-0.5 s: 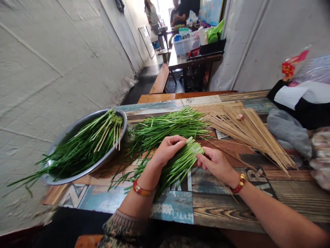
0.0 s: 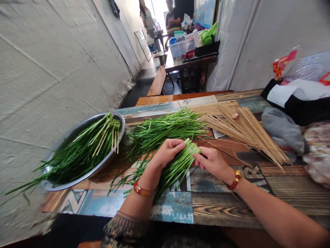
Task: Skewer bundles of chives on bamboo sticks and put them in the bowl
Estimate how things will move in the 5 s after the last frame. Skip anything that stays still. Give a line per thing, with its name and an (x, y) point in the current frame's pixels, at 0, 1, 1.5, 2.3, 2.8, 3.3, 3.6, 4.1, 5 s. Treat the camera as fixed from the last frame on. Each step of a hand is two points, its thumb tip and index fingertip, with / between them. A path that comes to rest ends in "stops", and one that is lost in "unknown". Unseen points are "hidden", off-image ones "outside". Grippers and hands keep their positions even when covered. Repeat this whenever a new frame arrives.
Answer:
large skewered chive bundle: (178, 165) (152, 161) (101, 167) (133, 175) (155, 172) (153, 178) (152, 171) (112, 154) (110, 153)
skewered chive bundle: hidden hidden hidden hidden hidden (55, 166) (65, 158) (53, 154) (83, 154)
left hand: (188, 146)/(184, 153) (135, 142)/(138, 121) (67, 137)/(100, 120) (101, 154)/(130, 146) (87, 183)/(113, 148) (89, 133)/(95, 142) (106, 139)/(107, 143) (104, 158)/(105, 161) (149, 161)/(152, 164)
right hand: (193, 154)/(196, 163) (190, 134)/(187, 135) (146, 125)/(154, 126) (169, 150)/(173, 141) (165, 161)/(174, 149) (164, 157)/(173, 157) (159, 153)/(170, 151) (111, 134)/(132, 131) (125, 136)/(130, 133)

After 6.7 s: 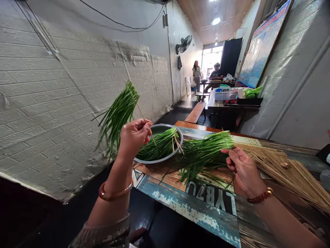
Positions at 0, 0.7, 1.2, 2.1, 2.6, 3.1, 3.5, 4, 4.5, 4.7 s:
large skewered chive bundle: (206, 153) (205, 153) (206, 150) (204, 147) (206, 156) (208, 159) (208, 161) (213, 160) (211, 162) (210, 163)
skewered chive bundle: (120, 112) (158, 138) (160, 135) hidden hidden hidden hidden hidden hidden hidden
left hand: (152, 125)/(153, 128) (171, 132)/(171, 136) (169, 129)/(167, 125) (213, 134)/(213, 134) (210, 134)/(214, 135) (216, 138)/(222, 139) (222, 143)/(222, 144) (216, 139)/(215, 144) (214, 139)/(212, 146) (213, 139)/(215, 142)
right hand: (227, 151)/(228, 150) (227, 155)/(226, 152) (229, 149)/(225, 145) (247, 139)/(238, 138) (244, 141)/(236, 143) (243, 144)/(237, 149) (245, 147)/(240, 152) (250, 149)/(243, 153) stops

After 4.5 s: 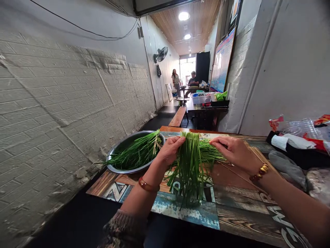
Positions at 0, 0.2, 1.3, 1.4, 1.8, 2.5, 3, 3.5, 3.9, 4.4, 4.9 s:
large skewered chive bundle: (190, 161) (190, 161) (168, 149) (158, 139) (126, 136) (141, 149) (139, 149) (142, 143) stops
single bamboo stick: (240, 177) (240, 177) (240, 177) (240, 177) (240, 177) (240, 177) (240, 177) (240, 177) (239, 171) (237, 165) (245, 176)
left hand: (186, 138)/(187, 145) (186, 138)/(189, 141) (161, 163)/(169, 158) (144, 164)/(159, 160) (83, 167)/(106, 154) (116, 153)/(105, 148) (150, 154)/(150, 146) (158, 154)/(158, 148) (213, 162)/(214, 161) (212, 164)/(213, 164) (205, 157)/(207, 158)
right hand: (213, 144)/(210, 146) (214, 144)/(210, 147) (193, 139)/(191, 145) (184, 133)/(183, 138) (153, 135)/(151, 135) (158, 146)/(158, 147) (162, 151)/(161, 151) (194, 160)/(193, 160) (218, 167)/(213, 166) (233, 168)/(233, 168) (241, 175)/(242, 177)

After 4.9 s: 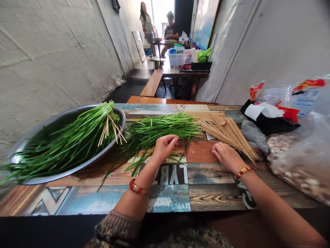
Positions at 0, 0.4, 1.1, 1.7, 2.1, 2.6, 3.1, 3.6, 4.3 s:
single bamboo stick: (219, 156) (215, 154) (220, 152) (209, 145) (219, 156) (226, 154) (226, 158) (223, 160) (229, 170)
left hand: (178, 139)/(180, 139) (181, 143)/(183, 143) (181, 144)/(183, 143) (181, 150)/(183, 145) (178, 141)/(179, 137) (174, 129)/(173, 117) (175, 155)/(177, 139) (176, 159)/(180, 144) (154, 146)/(155, 138)
right hand: (214, 151)/(214, 152) (213, 151)/(213, 153) (220, 143)/(219, 144) (207, 138)/(205, 142) (208, 132)/(207, 135) (210, 131)/(208, 134) (210, 132)/(208, 135) (210, 134)/(208, 136) (199, 146)/(193, 142)

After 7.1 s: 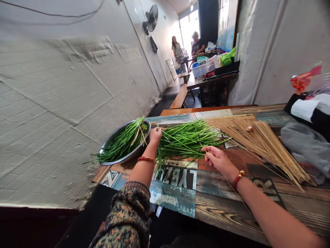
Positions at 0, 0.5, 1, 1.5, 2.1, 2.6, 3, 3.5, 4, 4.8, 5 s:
single bamboo stick: (223, 174) (230, 180) (234, 173) (234, 171) (234, 172) (230, 171) (225, 174) (224, 169) (221, 168) (218, 168) (218, 172)
small bunch of chives: (159, 153) (164, 137) (179, 157) (181, 159) (177, 157) (171, 151) (174, 154) (179, 151) (181, 153) stops
left hand: (164, 125)/(162, 123) (172, 99)/(177, 101) (203, 153)/(203, 151) (211, 159)/(210, 157) (203, 155)/(202, 155) (194, 142)/(196, 144) (200, 145)/(200, 147) (203, 148)/(206, 152) (203, 151)/(208, 155) (201, 148)/(208, 146) (201, 151)/(209, 147)
right hand: (206, 154)/(202, 152) (208, 153)/(205, 149) (222, 144)/(220, 140) (224, 143)/(223, 138) (222, 144)/(220, 140) (213, 146)/(212, 144) (210, 149)/(207, 146) (206, 144)/(208, 148) (205, 148)/(206, 150) (202, 150)/(200, 152) (202, 150)/(201, 152)

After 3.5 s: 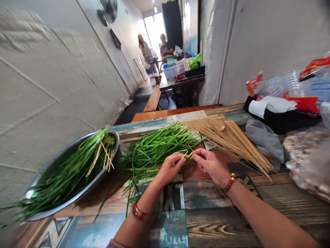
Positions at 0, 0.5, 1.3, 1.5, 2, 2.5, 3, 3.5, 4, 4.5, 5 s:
single bamboo stick: (212, 179) (209, 179) (206, 179) (207, 185) (208, 184) (219, 170) (219, 171) (213, 178) (219, 183) (217, 182) (216, 181)
small bunch of chives: (161, 167) (163, 169) (161, 170) (161, 171) (163, 169) (186, 152) (208, 191) (181, 197) (181, 195) (181, 187) (182, 184)
left hand: (188, 158)/(190, 162) (188, 162)/(193, 166) (186, 160)/(192, 156) (186, 163)/(193, 156) (187, 164)/(189, 152) (179, 161)/(174, 166) (149, 142)/(151, 138) (179, 156)/(183, 156) (184, 151)/(185, 153) (193, 157)/(192, 158) (196, 156)/(194, 157)
right hand: (191, 154)/(192, 157) (190, 159)/(190, 159) (187, 161)/(185, 163) (187, 161)/(186, 163) (188, 161)/(189, 163) (212, 141)/(215, 142) (210, 147)/(211, 151) (193, 158)/(196, 161) (193, 158)/(195, 162) (196, 154)/(195, 156) (196, 153)/(196, 154)

